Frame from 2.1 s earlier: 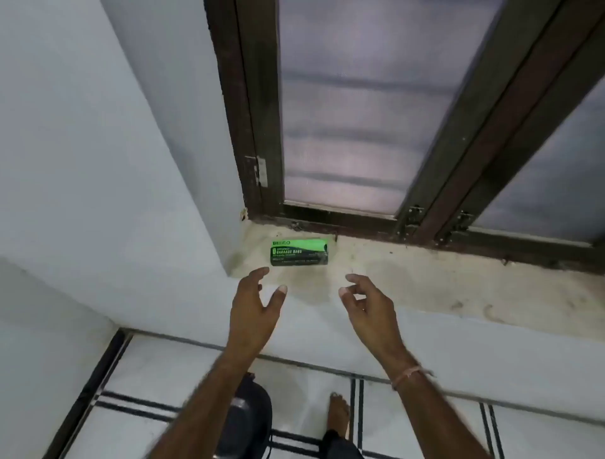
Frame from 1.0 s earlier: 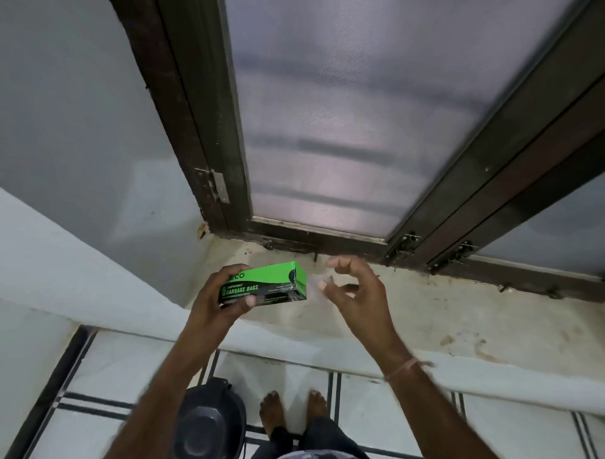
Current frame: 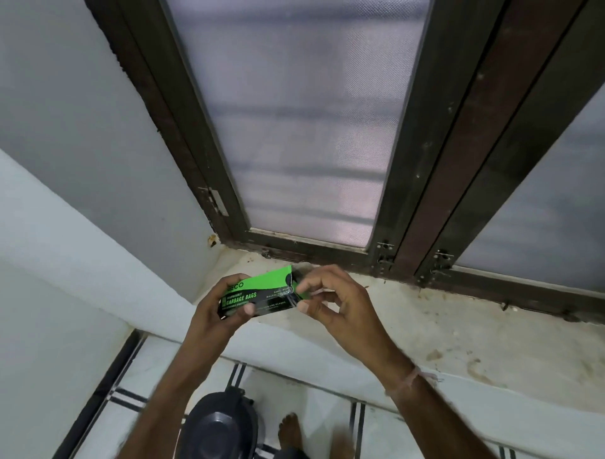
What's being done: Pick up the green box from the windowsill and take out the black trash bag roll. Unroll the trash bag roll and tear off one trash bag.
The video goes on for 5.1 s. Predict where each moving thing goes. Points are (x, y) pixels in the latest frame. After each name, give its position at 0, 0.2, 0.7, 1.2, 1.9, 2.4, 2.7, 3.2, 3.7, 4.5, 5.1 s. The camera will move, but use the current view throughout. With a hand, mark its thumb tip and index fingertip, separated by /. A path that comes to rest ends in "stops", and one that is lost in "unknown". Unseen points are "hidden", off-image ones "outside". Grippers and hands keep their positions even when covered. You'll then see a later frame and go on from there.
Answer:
green and black garbage bag box: (260, 292) (263, 298) (270, 304) (279, 304) (285, 297) (277, 293) (272, 292) (280, 287) (275, 287) stops
black trash bag roll: hidden hidden hidden hidden hidden (329, 284) (329, 294) (339, 291) (299, 299) (302, 346) (237, 374)
single black trash bag: hidden hidden hidden hidden hidden hidden hidden hidden hidden (329, 331) (279, 365)
left hand: (255, 306)/(250, 279) (256, 312)/(252, 286) (264, 317)/(258, 293) (270, 316)/(270, 293) (279, 307)/(276, 288) (271, 303)/(271, 280) (266, 302)/(261, 276) (270, 294)/(275, 267) (287, 285)/(290, 275) (307, 305)/(317, 310) (241, 327)/(260, 333)
right hand: (299, 302)/(297, 286) (298, 309)/(296, 284) (300, 315)/(306, 295) (322, 300)/(315, 284) (323, 279)/(323, 283) (317, 281)/(324, 268) (341, 290)/(338, 276) (357, 290)/(350, 288) (315, 293)/(309, 289) (338, 301)/(333, 307) (273, 311)/(270, 323)

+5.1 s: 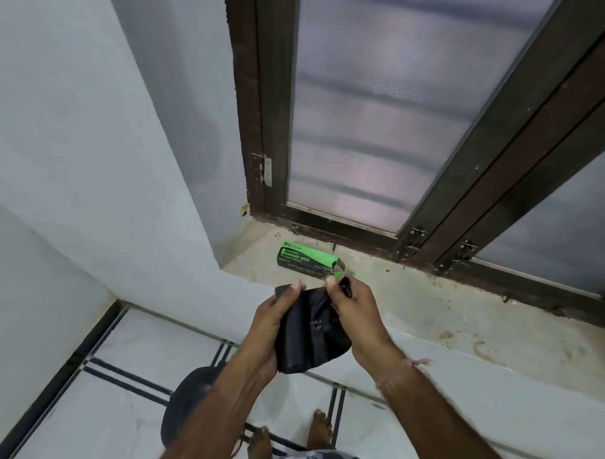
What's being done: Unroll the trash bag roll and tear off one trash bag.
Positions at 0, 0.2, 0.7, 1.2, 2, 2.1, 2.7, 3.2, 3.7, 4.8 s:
black trash bag roll: (291, 328) (282, 331) (275, 343) (255, 341) (245, 339) (245, 339) (239, 341) (237, 346) (234, 344) (244, 343)
single black trash bag: (328, 325) (321, 325) (319, 340) (297, 336) (291, 327) (289, 328) (283, 329) (280, 337) (280, 329) (284, 332)
left hand: (305, 283)/(314, 293) (290, 282)/(305, 293) (287, 298)/(303, 309) (261, 298)/(284, 309) (241, 290)/(273, 307) (242, 290)/(273, 303) (236, 291)/(270, 306) (233, 292)/(264, 303) (229, 290)/(259, 308) (247, 295)/(273, 305)
right hand: (325, 276)/(319, 287) (328, 280)/(315, 287) (334, 301)/(325, 306) (302, 301)/(299, 314) (299, 298)/(289, 300) (301, 295)/(285, 297) (289, 299)/(281, 302) (267, 300)/(269, 308) (292, 292)/(274, 296) (275, 296)/(271, 297)

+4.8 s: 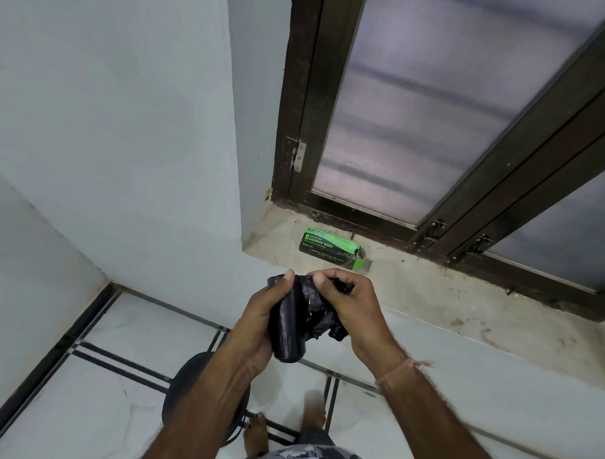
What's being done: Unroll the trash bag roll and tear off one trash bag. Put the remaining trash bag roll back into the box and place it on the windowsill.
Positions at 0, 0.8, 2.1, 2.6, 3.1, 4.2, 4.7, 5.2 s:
green and black garbage bag box: (330, 248) (330, 248) (330, 248) (330, 248) (337, 242) (331, 234) (341, 241) (352, 237)
black trash bag roll: (286, 318) (296, 320) (263, 307) (302, 282) (388, 252) (395, 237) (384, 235) hidden
single black trash bag: (324, 309) (324, 311) (374, 316) (349, 342) (407, 299) (427, 270) (411, 268) (404, 270)
left hand: (293, 272)/(312, 284) (295, 274)/(314, 287) (270, 261)/(275, 277) (298, 251)/(298, 256) (346, 231)/(323, 219) (335, 249)/(333, 222) (345, 253)/(339, 229) (357, 251)/(341, 230)
right hand: (316, 275)/(311, 276) (312, 277)/(311, 284) (364, 271)/(363, 285) (313, 289)/(311, 276) (400, 254)/(394, 246) (405, 237)/(400, 228) (396, 233)/(394, 226) (381, 239)/(378, 226)

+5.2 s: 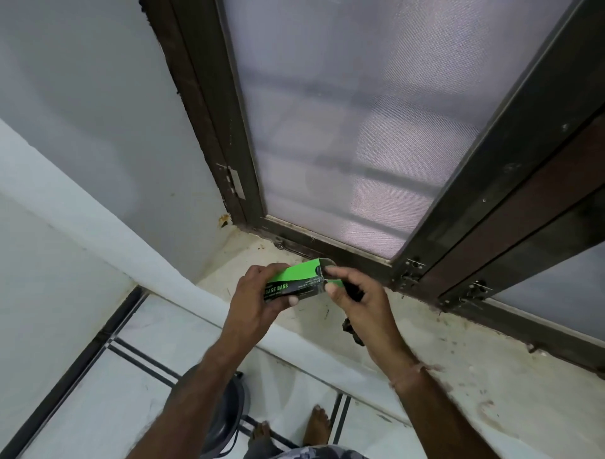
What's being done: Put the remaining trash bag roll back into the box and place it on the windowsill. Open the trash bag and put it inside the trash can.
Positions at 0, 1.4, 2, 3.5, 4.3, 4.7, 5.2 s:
green and black garbage bag box: (293, 280) (284, 290) (287, 286) (278, 285) stops
single black trash bag: (353, 327) (354, 323) (345, 323) (108, 434) outside outside outside
left hand: (299, 298)/(288, 268) (283, 307)/(283, 273) (284, 303)/(284, 271) (55, 412)/(80, 419) outside outside outside
right hand: (327, 285)/(326, 267) (317, 293)/(321, 284) (319, 291)/(318, 274) (130, 401)/(133, 405) outside outside outside

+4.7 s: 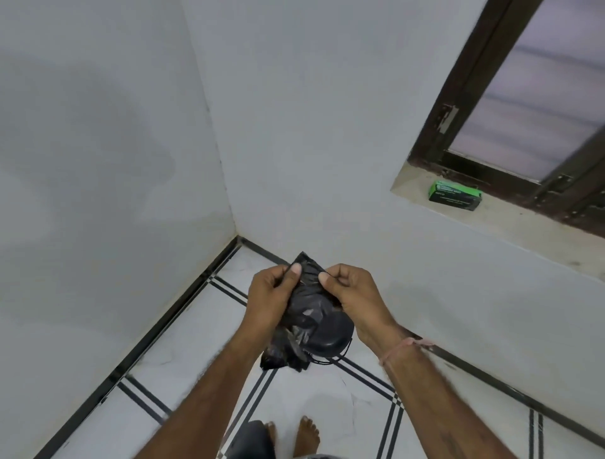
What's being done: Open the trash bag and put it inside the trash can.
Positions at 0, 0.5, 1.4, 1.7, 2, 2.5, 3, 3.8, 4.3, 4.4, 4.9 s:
single black trash bag: (301, 311) (300, 288) (268, 275) (271, 303) (272, 302) (297, 313) (308, 302) (315, 286) (323, 294) (313, 297) (298, 284)
left hand: (299, 262)/(305, 281) (294, 265)/(294, 275) (240, 246)/(256, 257) (238, 255)/(256, 267) (226, 253)/(256, 273) (314, 272)/(308, 284) (310, 257)/(313, 277) (267, 257)/(289, 266) (303, 285)/(301, 300) (284, 268)/(297, 289) (231, 268)/(244, 268)
right hand: (319, 275)/(317, 282) (314, 271)/(313, 276) (306, 270)/(302, 274) (323, 285)/(317, 278) (343, 246)/(323, 264) (334, 235)/(329, 254) (313, 253)/(313, 266) (357, 279)/(345, 272) (356, 269)/(351, 271) (354, 269)/(349, 274) (367, 289)/(363, 284)

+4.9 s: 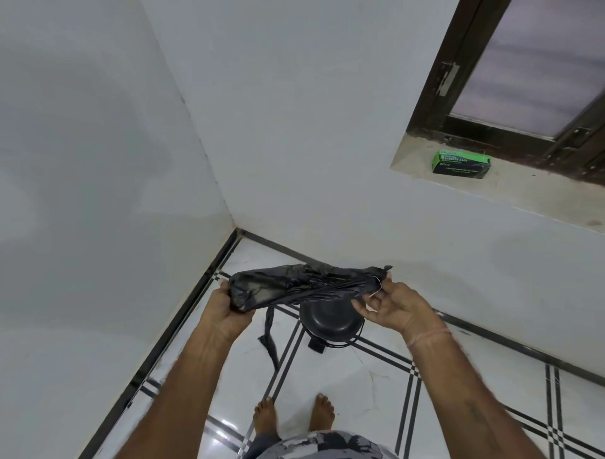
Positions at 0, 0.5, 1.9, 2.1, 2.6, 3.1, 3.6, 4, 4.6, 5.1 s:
single black trash bag: (304, 286) (299, 300) (302, 285) (300, 295) (299, 290) (311, 305) (309, 302) (307, 292) (324, 293) (330, 190)
left hand: (231, 277)/(244, 277) (232, 270)/(241, 274) (240, 281)/(251, 270) (234, 278)/(246, 269) (237, 260)/(258, 260) (246, 289)/(260, 297) (244, 282)/(264, 290) (250, 283)/(263, 276) (243, 290)/(256, 286) (274, 206)/(297, 214)
right hand: (378, 281)/(373, 277) (368, 273)/(361, 277) (359, 264)/(351, 255) (356, 278)/(351, 271) (347, 280)/(352, 288) (370, 263)/(362, 274) (358, 273)/(362, 285) (364, 277)/(359, 263) (397, 252)/(378, 256) (337, 215)/(338, 216)

